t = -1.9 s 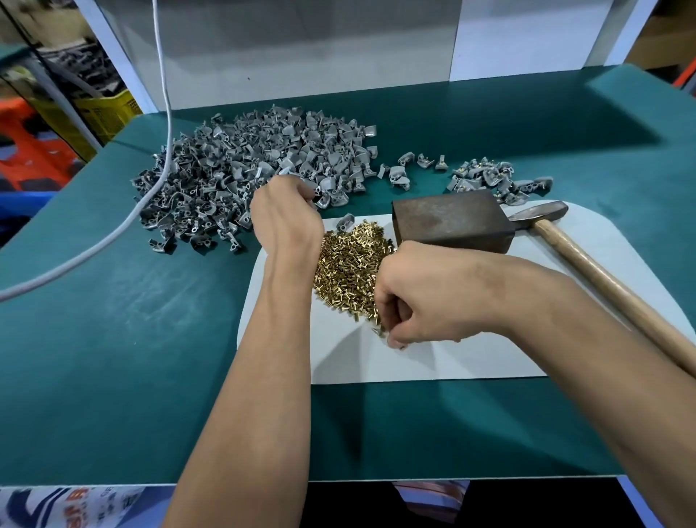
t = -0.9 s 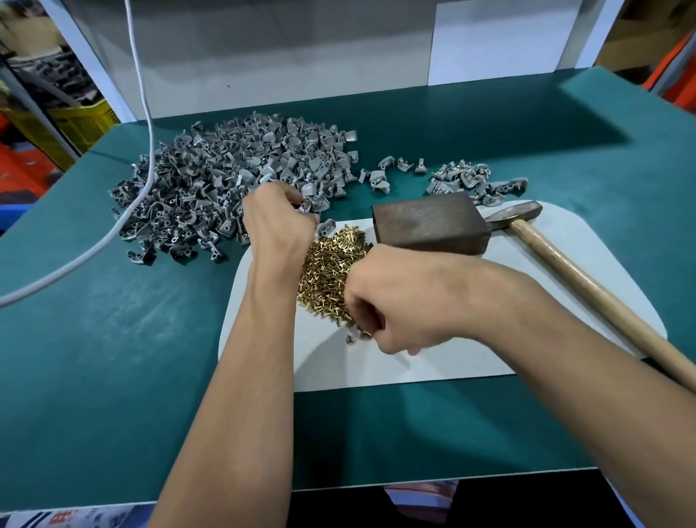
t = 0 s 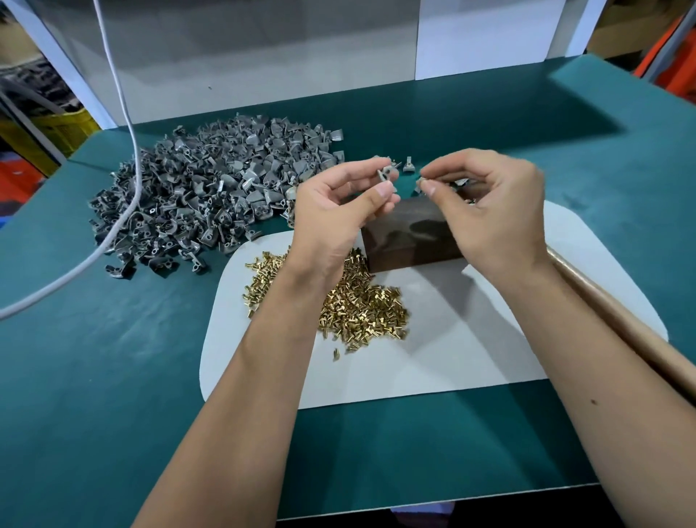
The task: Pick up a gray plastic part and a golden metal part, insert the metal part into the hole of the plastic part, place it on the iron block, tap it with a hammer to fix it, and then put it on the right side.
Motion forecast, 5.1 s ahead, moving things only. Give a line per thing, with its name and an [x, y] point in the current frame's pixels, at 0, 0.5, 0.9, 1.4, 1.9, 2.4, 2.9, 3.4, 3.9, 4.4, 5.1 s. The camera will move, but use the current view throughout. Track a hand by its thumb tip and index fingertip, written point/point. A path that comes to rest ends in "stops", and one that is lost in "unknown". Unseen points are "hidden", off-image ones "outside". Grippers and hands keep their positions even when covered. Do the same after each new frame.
gray plastic part: [387, 177] [401, 183] [402, 185] [410, 187] [402, 181] [406, 188] [408, 186] [410, 190] [412, 192] [407, 183] [417, 192]
left hand: [385, 196]/[383, 169] [398, 202]/[399, 176] [399, 205]/[399, 176] [407, 206]/[403, 175] [399, 199]/[400, 172] [391, 177]/[407, 178] [403, 206]/[404, 180] [404, 205]/[405, 191] [405, 205]/[407, 196] [402, 198]/[400, 194] [400, 200]/[404, 193]
right hand: [429, 179]/[424, 170] [422, 186]/[433, 173] [419, 186]/[431, 180] [425, 197]/[436, 186] [420, 187]/[426, 171] [425, 180]/[423, 184] [426, 183]/[421, 186] [421, 188]/[417, 191] [421, 191]/[417, 194] [428, 182]/[422, 175] [432, 190]/[431, 195]

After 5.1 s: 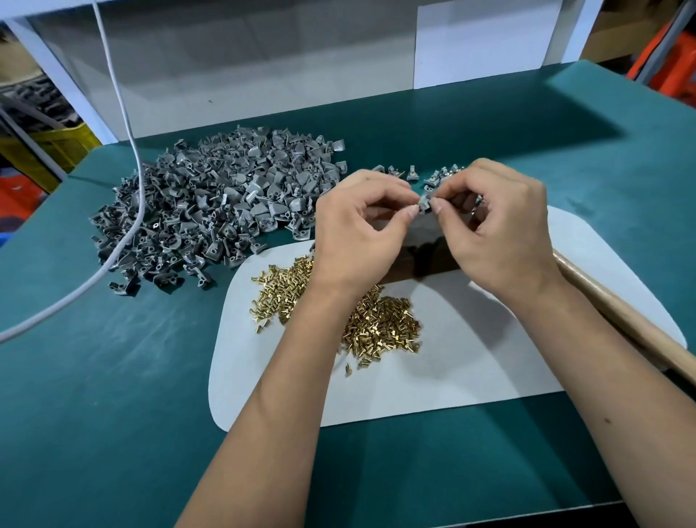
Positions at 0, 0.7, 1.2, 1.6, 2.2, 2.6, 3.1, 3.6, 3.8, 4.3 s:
hammer with wooden handle: [589, 283] [589, 283] [518, 222] [488, 157] [476, 141] [460, 143] [447, 163] [436, 180] [455, 125] [433, 180]
gray plastic part: [425, 202] [420, 225] stops
small golden metal rivet: [425, 201] [419, 222] [420, 223] [419, 222] [418, 222] [420, 223] [418, 222] [418, 222] [417, 222] hidden
left hand: [408, 211]/[412, 204] [406, 225]/[412, 224] [408, 228]/[407, 226] [408, 229]/[412, 230] [407, 230]/[409, 227] [407, 233]/[407, 232] stops
right hand: [440, 200]/[440, 205] [499, 199]/[517, 194] [507, 241]/[537, 255] [476, 168]/[498, 208] [462, 149]/[477, 175] [441, 166]/[451, 182] [447, 163]/[466, 183] [432, 182]/[448, 201] [444, 142]/[461, 162] [430, 183]/[441, 197]

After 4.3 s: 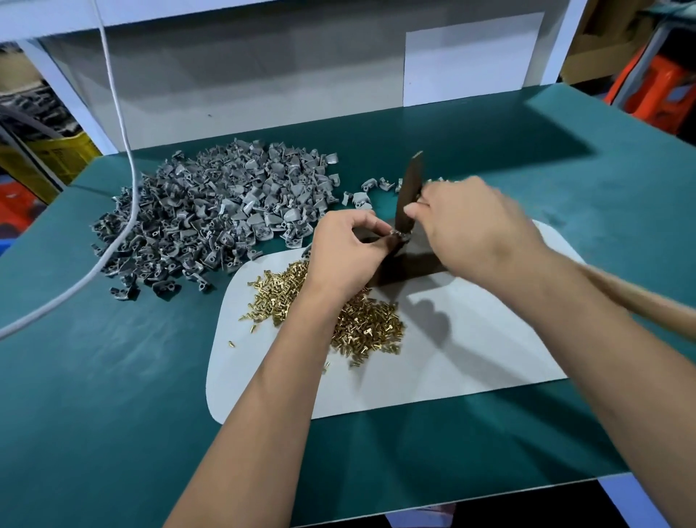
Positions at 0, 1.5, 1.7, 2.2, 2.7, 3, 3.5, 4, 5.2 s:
hammer with wooden handle: [411, 194] [553, 262] stops
gray plastic part: [400, 236] [402, 227] [404, 204] hidden hidden hidden hidden hidden hidden
gray plastic part: hidden hidden hidden hidden hidden hidden hidden [206, 220] [386, 206]
left hand: [393, 243]/[393, 241] [390, 230]/[398, 230] [387, 214]/[391, 218] [375, 205]/[376, 218] [231, 228]/[234, 228] [191, 276]/[212, 264] [200, 278]/[213, 275] [218, 224]/[224, 227] [375, 208]/[379, 206]
right hand: [413, 195]/[423, 208] [399, 230]/[390, 218] [394, 207]/[406, 204] [403, 190]/[442, 182] [250, 296]/[253, 284] [225, 320]/[214, 318] [228, 317]/[222, 319] [275, 299]/[266, 303] [397, 205]/[413, 189]

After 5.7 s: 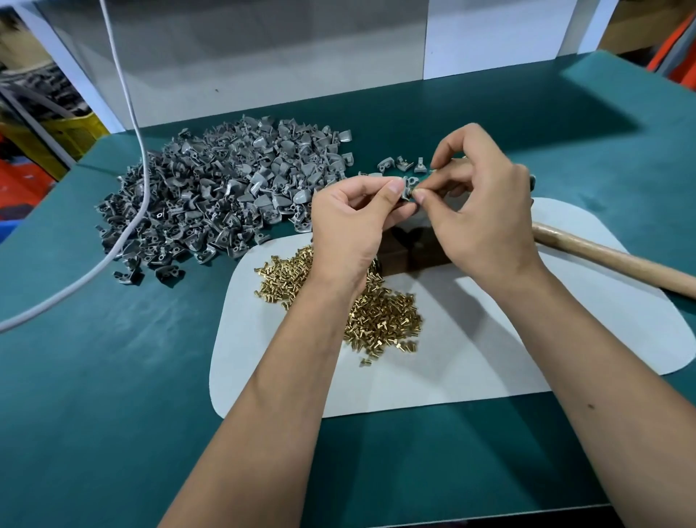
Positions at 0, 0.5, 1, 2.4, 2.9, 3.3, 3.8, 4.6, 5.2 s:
hammer with wooden handle: [598, 254] [598, 254] [598, 254] [598, 254] [598, 254] [598, 254] [598, 254] [477, 150] [445, 173]
gray plastic part: [408, 189] [415, 193] [396, 176] [416, 189] [417, 189] [411, 188] [411, 208] [413, 212] [413, 214]
small golden metal rivet: [413, 193] [419, 192] [401, 180] [419, 189] [420, 190] [416, 188] [412, 203] [413, 210] [413, 211]
left hand: [398, 190]/[403, 189] [405, 191]/[411, 189] [386, 180]/[389, 169] [411, 202]/[414, 187] [416, 213]/[418, 190] [413, 208]/[412, 185] [401, 204]/[406, 204] [400, 219]/[403, 216] [402, 218]/[404, 214]
right hand: [419, 189]/[439, 166] [432, 194]/[441, 176] [424, 187]/[424, 159] [429, 181]/[423, 182] [432, 183]/[424, 184] [439, 176]/[422, 179] [508, 193]/[501, 177] [470, 173]/[484, 192] [440, 174]/[478, 198]

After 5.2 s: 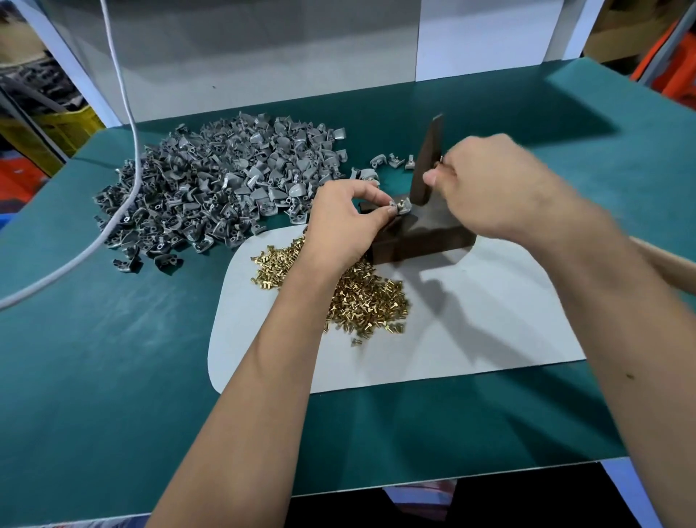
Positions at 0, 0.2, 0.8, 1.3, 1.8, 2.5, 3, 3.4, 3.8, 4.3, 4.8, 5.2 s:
hammer with wooden handle: [428, 162] [421, 163] [445, 97] [414, 161] [436, 105] [509, 199] [568, 257] stops
gray plastic part: [402, 206] [400, 207] [401, 207] [400, 209] [400, 206] [404, 199] [397, 191] hidden hidden hidden hidden hidden
small golden metal rivet: [402, 204] [402, 204] [401, 204] [400, 204] [400, 204] [404, 195] [398, 188] hidden hidden hidden hidden hidden
gray plastic part: hidden hidden hidden hidden hidden hidden hidden [305, 228] [306, 226] [307, 224] [275, 198] [278, 202]
left hand: [392, 210]/[394, 206] [392, 210]/[393, 206] [390, 209]/[391, 209] [390, 208]/[390, 205] [388, 210]/[390, 208] [394, 208]/[399, 209] [386, 196]/[392, 199] [265, 188]/[272, 200] [316, 212]/[307, 217] [309, 219]/[302, 221] [270, 179]/[266, 190] [275, 181]/[273, 191]
right hand: [428, 168]/[462, 190] [420, 163]/[440, 190] [427, 127]/[446, 155] [418, 172]/[443, 195] [425, 137]/[439, 164] [529, 223]/[526, 223] [397, 197]/[387, 185] [440, 159]/[442, 135] [346, 203]/[328, 205] [332, 230]/[325, 234] [336, 206]/[328, 212] [353, 305]/[360, 291]

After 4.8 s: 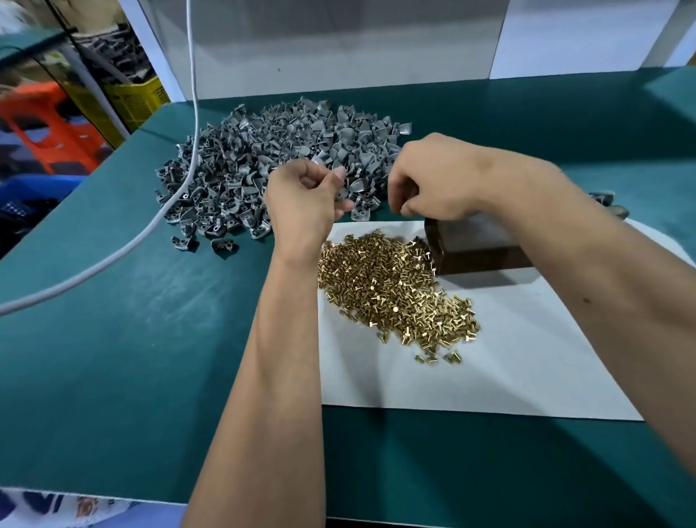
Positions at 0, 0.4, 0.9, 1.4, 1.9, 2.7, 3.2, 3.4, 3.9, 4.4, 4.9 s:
gray plastic part: [340, 192] [343, 196] [359, 198] [373, 188] [427, 185] [429, 181] [472, 199] [480, 202] [489, 202] [488, 204] [480, 198]
small golden metal rivet: hidden hidden hidden hidden [535, 183] [540, 188] [491, 203] [493, 201] [499, 199] [500, 200] [487, 201]
left hand: [339, 171]/[334, 182] [344, 173]/[341, 184] [356, 180]/[355, 185] [368, 191]/[367, 182] [425, 196]/[423, 189] [430, 195]/[422, 183] [472, 217]/[471, 190] [475, 220]/[472, 187] [480, 218]/[480, 204] [478, 226]/[481, 205] [483, 225]/[480, 188]
right hand: [405, 207]/[394, 212] [418, 318]/[428, 304] [450, 352]/[461, 350] [441, 308]/[445, 322] [543, 184]/[540, 186] [555, 179]/[557, 180] [497, 199]/[501, 182] [500, 198]/[513, 177] [506, 204]/[521, 185] [504, 204]/[528, 178] [501, 200]/[504, 186]

